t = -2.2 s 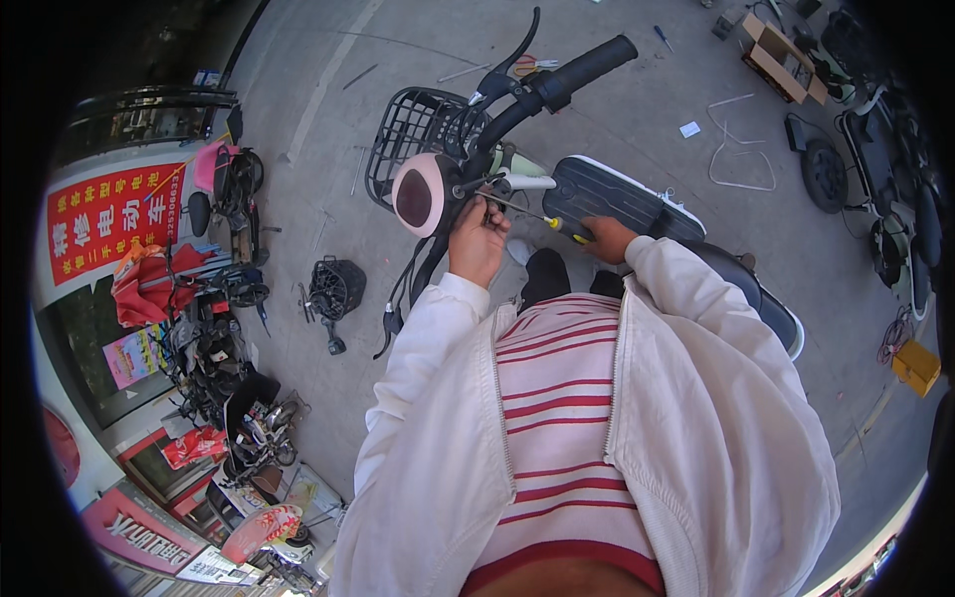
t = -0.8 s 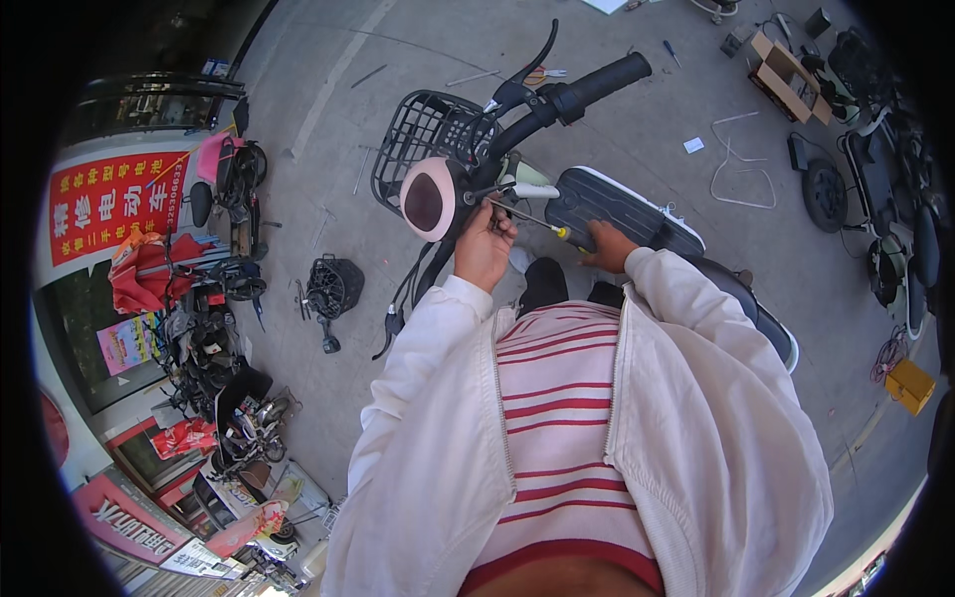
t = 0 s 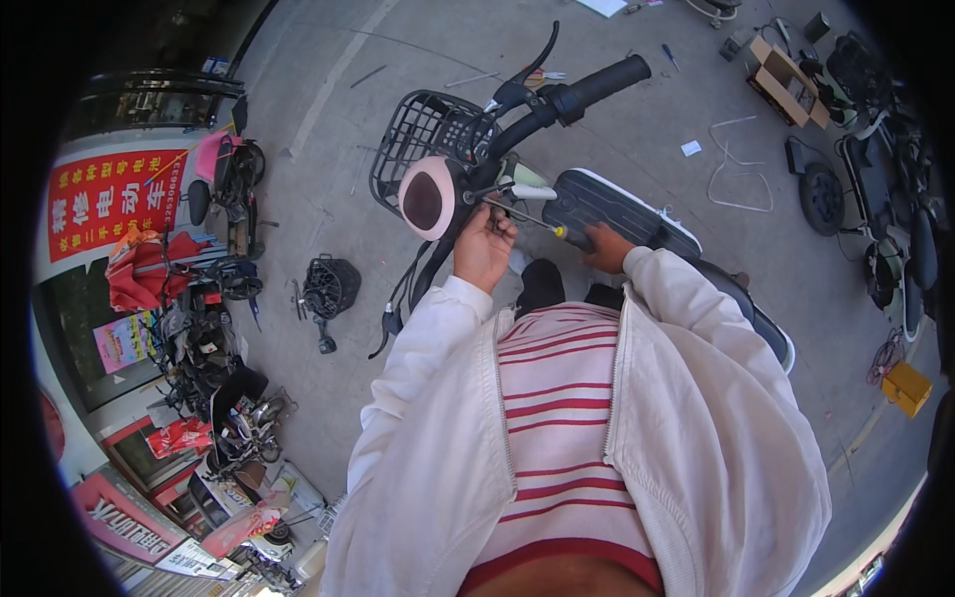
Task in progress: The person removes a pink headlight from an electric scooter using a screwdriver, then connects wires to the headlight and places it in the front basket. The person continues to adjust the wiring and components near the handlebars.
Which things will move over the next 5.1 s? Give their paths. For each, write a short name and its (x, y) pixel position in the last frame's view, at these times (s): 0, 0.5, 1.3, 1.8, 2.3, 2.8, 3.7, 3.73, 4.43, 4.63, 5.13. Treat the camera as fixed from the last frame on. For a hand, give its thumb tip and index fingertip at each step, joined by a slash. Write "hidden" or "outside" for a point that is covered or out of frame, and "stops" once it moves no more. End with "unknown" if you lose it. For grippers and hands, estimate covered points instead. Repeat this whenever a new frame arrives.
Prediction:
yellow and black screwdriver: (555, 228) (555, 228) (595, 213) (595, 217) (634, 236) (618, 249) (603, 251) (603, 251) (602, 254) stops
left hand: (482, 206)/(492, 199) (482, 206)/(491, 201) (503, 193)/(503, 204) (494, 198)/(494, 215) (493, 198)/(495, 205) (481, 197)/(489, 202) stops
right hand: (584, 263)/(584, 236) (583, 261)/(588, 232) (604, 253)/(607, 225) (606, 253)/(608, 227) (639, 275)/(645, 250) (637, 287)/(639, 269) (628, 283)/(628, 263) (628, 283)/(628, 263) (627, 288)/(627, 267) stops

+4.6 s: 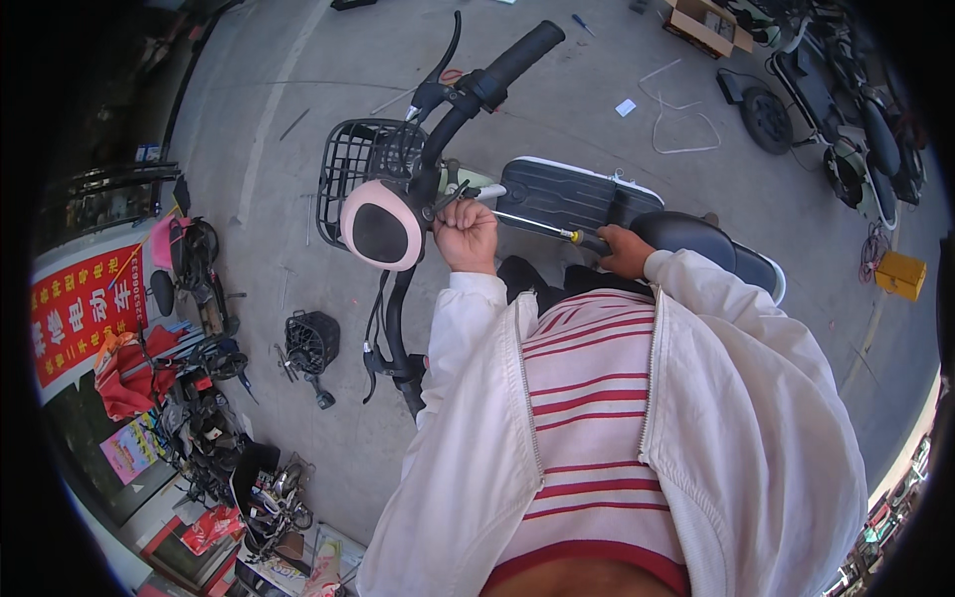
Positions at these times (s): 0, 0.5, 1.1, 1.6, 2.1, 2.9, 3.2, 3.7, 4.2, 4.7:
yellow and black screwdriver: (570, 234) (565, 239) (566, 241) (574, 241) (572, 211) (533, 197) stops
left hand: (433, 204)/(439, 217) (428, 204)/(434, 208) (432, 205)/(437, 211) (495, 245)/(497, 243) (519, 194)/(520, 193) (522, 215)/(518, 209) (532, 250)/(523, 242) (416, 260)/(415, 191) (395, 253)/(404, 198) (385, 252)/(386, 187)
right hand: (603, 261)/(597, 239) (599, 265)/(593, 243) (600, 266)/(594, 244) (581, 277)/(591, 268) (572, 230)/(582, 228) (557, 222)/(571, 210) (544, 225)/(552, 219) (438, 210)/(426, 210) (433, 204)/(421, 200) (436, 226)/(430, 224)

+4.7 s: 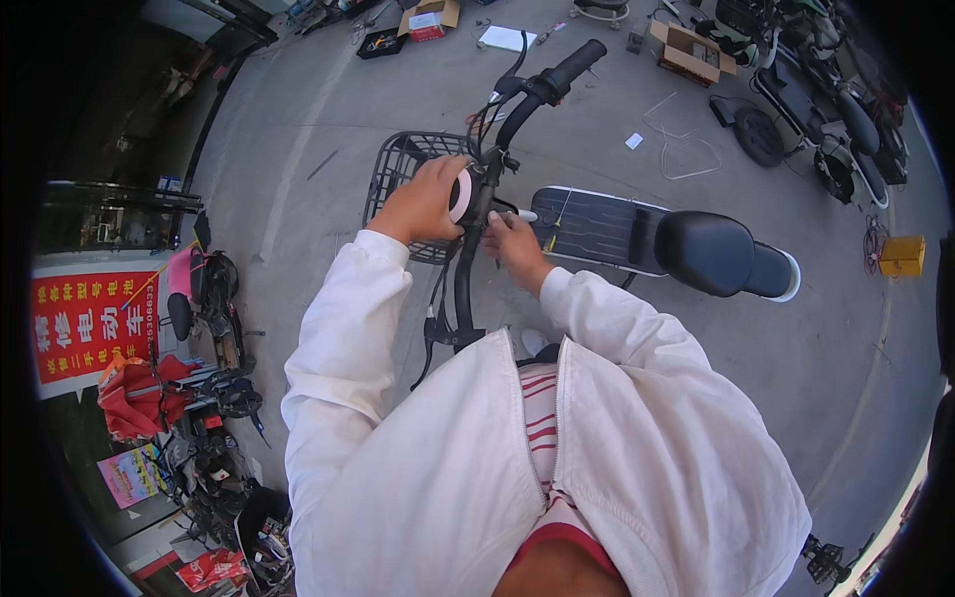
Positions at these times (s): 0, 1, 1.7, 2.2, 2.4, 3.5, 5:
pink and black headlight: (458, 196) (438, 195) (438, 179) (428, 178) (430, 189) (405, 177) (392, 194)
bundle of thin wires: hidden hidden hidden (453, 188) (453, 188) (419, 175) (428, 186)
left hand: (455, 223)/(462, 160) (442, 225)/(443, 161) (436, 192)/(432, 130) (407, 206)/(416, 146) (409, 213)/(417, 157) (375, 183)/(404, 140) (366, 206)/(384, 165)
right hand: (496, 212)/(487, 215) (501, 215)/(483, 223) (555, 429)/(547, 424) (518, 416)/(515, 418) (492, 429)/(492, 433) (410, 193)/(436, 194) (408, 193)/(416, 188)

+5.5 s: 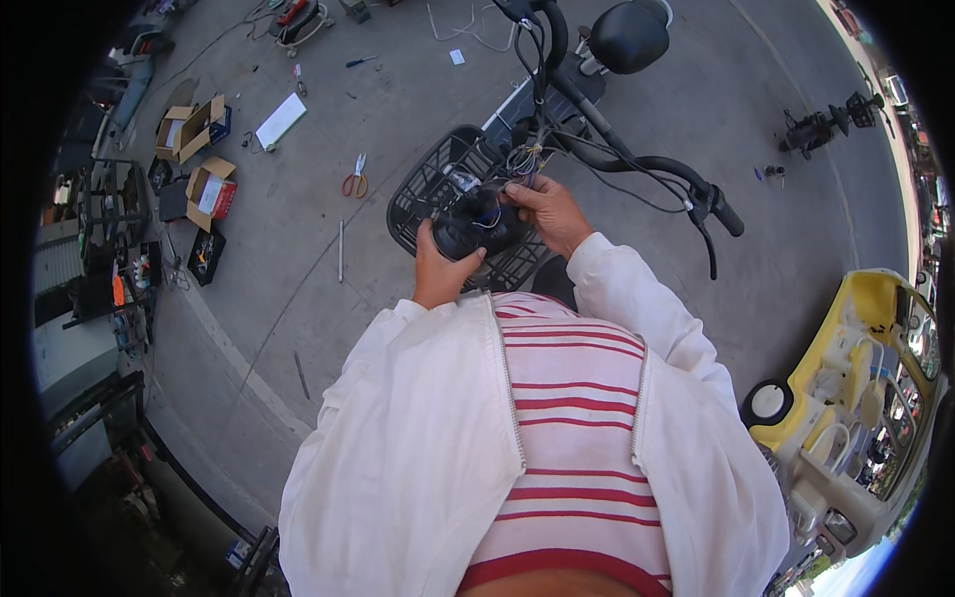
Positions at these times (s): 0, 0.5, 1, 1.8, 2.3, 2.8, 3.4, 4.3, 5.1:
pink and black headlight: (473, 225) (472, 219) (472, 217) (498, 218) (511, 217) (508, 214) (508, 219) stops
left hand: (478, 252)/(430, 216) (484, 251)/(443, 213) (484, 245)/(443, 214) (505, 204)/(504, 184) (503, 195)/(508, 193) (498, 187)/(503, 185) (491, 193)/(500, 190) (495, 196)/(500, 194) (485, 190)/(497, 187)
right hand: (513, 186)/(507, 185) (526, 186)/(515, 181) (524, 194)/(511, 183) (524, 190)/(514, 185) (536, 179)/(558, 138) (529, 161)/(530, 143) (554, 165)/(549, 146) (537, 190)/(529, 187) (535, 193)/(527, 188)

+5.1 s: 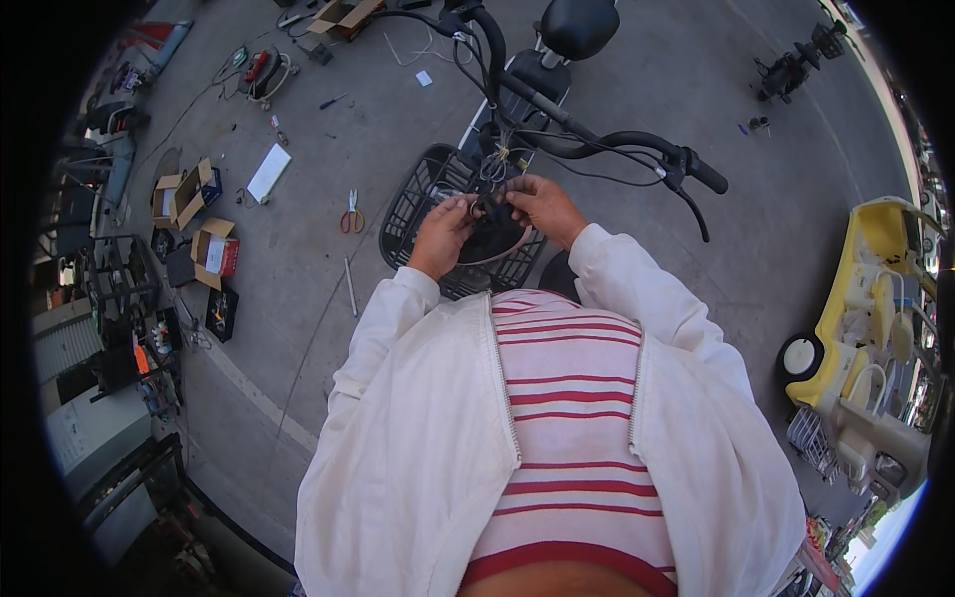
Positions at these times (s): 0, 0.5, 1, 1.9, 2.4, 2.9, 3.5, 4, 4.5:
pink and black headlight: (491, 231) (491, 231) (492, 232) (488, 208) (500, 228) stops
bundle of thin wires: (500, 166) (498, 166) (492, 164) (492, 143) (504, 154) stops
left hand: (462, 202)/(473, 197) (470, 201)/(481, 201) (467, 197)/(476, 196) (476, 176)/(481, 173) (485, 193)/(491, 197) (490, 196)/(495, 201) stops
right hand: (509, 194)/(502, 192) (510, 199)/(502, 199) (504, 173)/(510, 155) (501, 113)/(498, 131) (519, 145)/(520, 147) (504, 183)/(506, 192) (502, 184)/(505, 196) (500, 185)/(502, 195) (505, 178)/(501, 191)

